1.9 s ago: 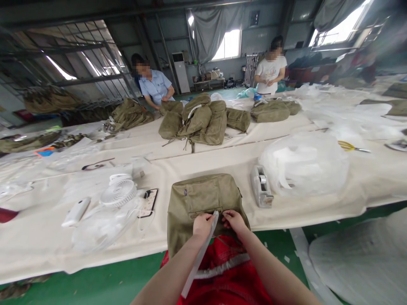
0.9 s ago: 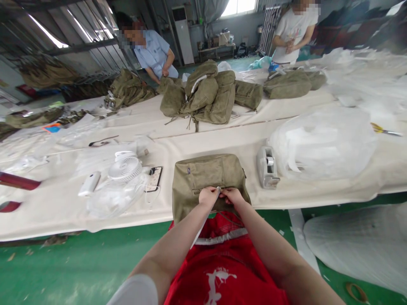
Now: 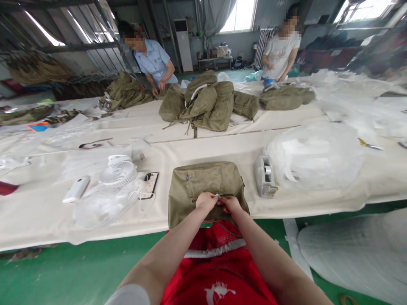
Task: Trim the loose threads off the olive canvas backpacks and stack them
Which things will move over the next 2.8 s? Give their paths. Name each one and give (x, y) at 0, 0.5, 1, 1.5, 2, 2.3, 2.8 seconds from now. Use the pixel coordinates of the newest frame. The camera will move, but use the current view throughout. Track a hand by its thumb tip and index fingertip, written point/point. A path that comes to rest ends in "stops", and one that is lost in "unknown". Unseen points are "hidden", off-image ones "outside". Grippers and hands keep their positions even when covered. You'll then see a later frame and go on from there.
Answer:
white foam strip: (216, 197) (209, 214) (200, 233) (201, 231) (200, 233) (202, 227) (199, 235)
left hand: (217, 197)/(216, 199) (216, 207)/(219, 204) (221, 199)/(221, 208) (220, 203)/(219, 207) stops
right hand: (219, 197)/(219, 202) (220, 198)/(219, 203) (220, 198)/(221, 204) (264, 182)/(265, 180) (275, 189)/(275, 190) (276, 198)/(276, 202) (274, 203)/(274, 207)

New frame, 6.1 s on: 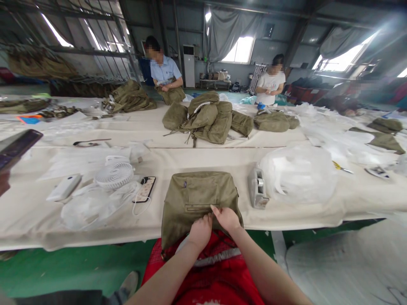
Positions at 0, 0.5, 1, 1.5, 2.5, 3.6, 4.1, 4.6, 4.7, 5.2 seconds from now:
white foam strip: (182, 245) (201, 253) (193, 257) (208, 254) (220, 220) stops
left hand: (207, 224)/(210, 217) (210, 218)/(212, 224) (211, 222)/(212, 226) (176, 223)/(179, 231) (217, 234)/(220, 222) (235, 253)/(234, 254) unknown

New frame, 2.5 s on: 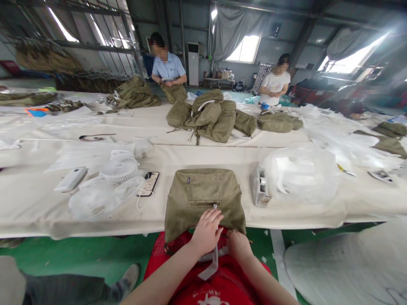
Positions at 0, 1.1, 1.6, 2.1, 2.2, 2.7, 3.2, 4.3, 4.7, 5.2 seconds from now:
white foam strip: hidden hidden hidden (285, 185) (288, 188) (287, 187) (218, 217) (186, 243) (196, 244) (201, 250)
left hand: (219, 228)/(223, 217) (236, 248)/(235, 249) unknown
right hand: (230, 237)/(228, 239) (255, 223)/(251, 224) (282, 191)/(279, 190) (288, 192)/(286, 194) (291, 195)/(291, 195) (296, 184)/(294, 194) (217, 253)/(225, 255) (237, 232)/(238, 237) (236, 233)/(234, 234) (233, 232)/(231, 234)

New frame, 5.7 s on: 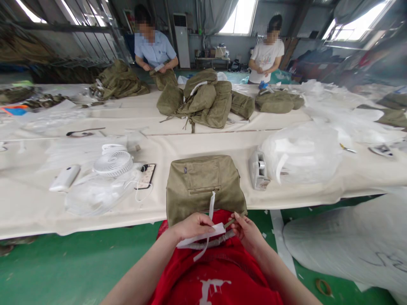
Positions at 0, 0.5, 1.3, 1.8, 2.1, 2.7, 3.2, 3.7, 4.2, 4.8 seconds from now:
white foam strip: (202, 236) (203, 236) (207, 234) (208, 240) (205, 239) (203, 249) (206, 241) (212, 243) (214, 236) (214, 236)
left hand: (215, 232)/(214, 235) (220, 229)/(215, 236) (222, 226)/(216, 235) (232, 222)/(225, 230) (230, 222)/(220, 230) (231, 225)/(219, 231) (227, 236)/(218, 237) (238, 222)/(228, 229) (239, 225)/(227, 229) (237, 215)/(229, 221)
right hand: (235, 215)/(233, 217) (235, 216)/(236, 224) (235, 216)/(238, 225) (239, 215)/(235, 220) (242, 214)/(240, 225) (245, 215)/(248, 223) (240, 218)/(241, 216) (241, 215)/(240, 215) (245, 219)/(243, 212) (241, 212)/(239, 206)

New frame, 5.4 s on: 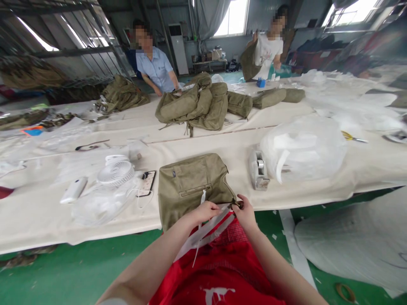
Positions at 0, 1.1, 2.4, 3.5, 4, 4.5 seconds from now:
white foam strip: (202, 232) (206, 230) (211, 224) (196, 230) (213, 229) hidden
left hand: (223, 212)/(221, 217) (228, 210)/(226, 215) (231, 206)/(232, 210) (231, 209)/(233, 211) (235, 212)/(231, 217) unknown
right hand: (234, 205)/(237, 195) (235, 202)/(236, 197) (233, 205)/(236, 198) (234, 207)/(237, 203) (234, 206)/(237, 204) (266, 173)/(266, 178)

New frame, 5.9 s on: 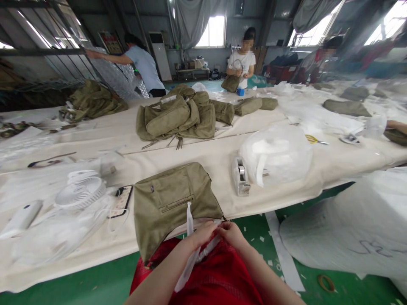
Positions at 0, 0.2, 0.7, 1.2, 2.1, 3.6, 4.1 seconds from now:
white foam strip: (193, 260) (191, 261) (214, 229) (210, 240) (194, 266) (209, 250) (205, 258)
left hand: (217, 227)/(217, 232) (215, 224)/(214, 230) (214, 230)/(209, 234) (213, 231)/(210, 238) (211, 231)/(207, 239) (195, 229)/(200, 245) (144, 234)/(149, 234)
right hand: (214, 229)/(218, 235) (217, 231)/(217, 236) (211, 233)/(212, 239) (213, 234)/(214, 239) (210, 235)/(211, 242) (218, 218)/(223, 229) (218, 222)/(220, 230)

